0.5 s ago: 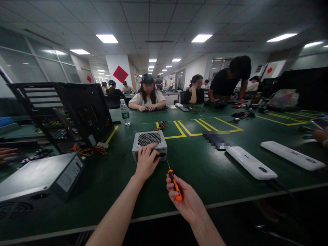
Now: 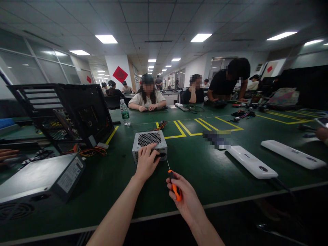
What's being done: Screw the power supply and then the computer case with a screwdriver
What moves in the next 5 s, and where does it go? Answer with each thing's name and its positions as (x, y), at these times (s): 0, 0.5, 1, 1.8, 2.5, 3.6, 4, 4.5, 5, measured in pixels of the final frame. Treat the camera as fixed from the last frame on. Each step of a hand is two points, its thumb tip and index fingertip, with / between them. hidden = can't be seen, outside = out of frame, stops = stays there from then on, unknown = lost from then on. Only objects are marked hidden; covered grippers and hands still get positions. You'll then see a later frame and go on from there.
orange and black screwdriver: (174, 183) (175, 179) (175, 179) (175, 175) (178, 177) (179, 179) (178, 180) stops
left hand: (158, 157)/(159, 155) (158, 157)/(160, 155) (158, 157)/(160, 155) (158, 157)/(159, 155) (158, 157)/(159, 155) (158, 157)/(159, 155) (145, 149)/(144, 145) (123, 152)/(123, 153) (124, 154)/(124, 155)
right hand: (171, 179)/(171, 174) (173, 181)/(174, 170) (173, 182)/(173, 173) (174, 176)/(175, 174) (179, 183)/(175, 174) (179, 182)/(177, 177) (179, 183)/(178, 179) (178, 184)/(177, 179) (178, 185)/(176, 179)

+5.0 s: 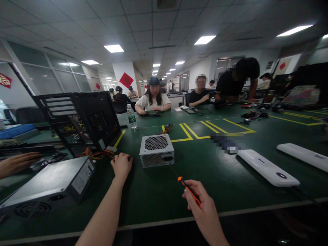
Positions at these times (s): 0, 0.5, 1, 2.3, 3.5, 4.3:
orange and black screwdriver: (185, 186) (184, 186) (181, 189) (179, 190) (180, 192) (179, 194)
left hand: (132, 158)/(131, 158) (132, 149)/(131, 148) (159, 162)/(159, 161) (160, 163)/(161, 163) (161, 164)/(163, 164) (162, 164)/(166, 164)
right hand: (186, 190)/(185, 185) (186, 191)/(185, 185) (183, 195)/(182, 188) (181, 199)/(180, 189) (182, 199)/(180, 189) (180, 192)/(177, 190)

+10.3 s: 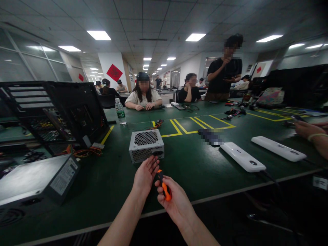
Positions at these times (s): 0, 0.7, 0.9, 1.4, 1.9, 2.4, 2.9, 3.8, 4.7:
left hand: (149, 159)/(154, 155) (151, 159)/(154, 155) (151, 159)/(154, 155) (153, 157)/(155, 156) (155, 156)/(155, 156) (154, 158)/(154, 157) (150, 154)/(152, 144) (153, 156)/(151, 144) (151, 154)/(155, 161)

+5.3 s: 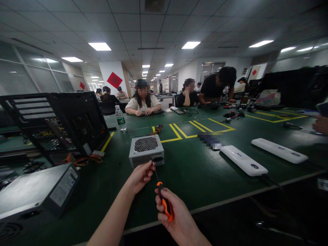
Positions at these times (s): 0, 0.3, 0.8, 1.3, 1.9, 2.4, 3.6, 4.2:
orange and black screwdriver: (162, 195) (164, 196) (168, 196) (166, 192) (165, 189) (165, 187) (163, 188) (162, 189)
right hand: (161, 190)/(160, 190) (162, 193)/(160, 194) (167, 200)/(167, 190) (165, 194)/(164, 184) (164, 191)/(163, 181) (163, 188)/(163, 180) (161, 182)/(161, 181) (160, 182)/(161, 184)

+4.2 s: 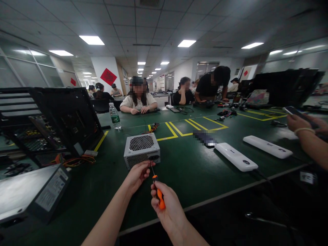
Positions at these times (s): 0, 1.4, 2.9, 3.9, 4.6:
right hand: (155, 180)/(156, 182) (155, 178)/(153, 181) (155, 180)/(152, 184) (154, 182)/(151, 187) (153, 187)/(155, 187)

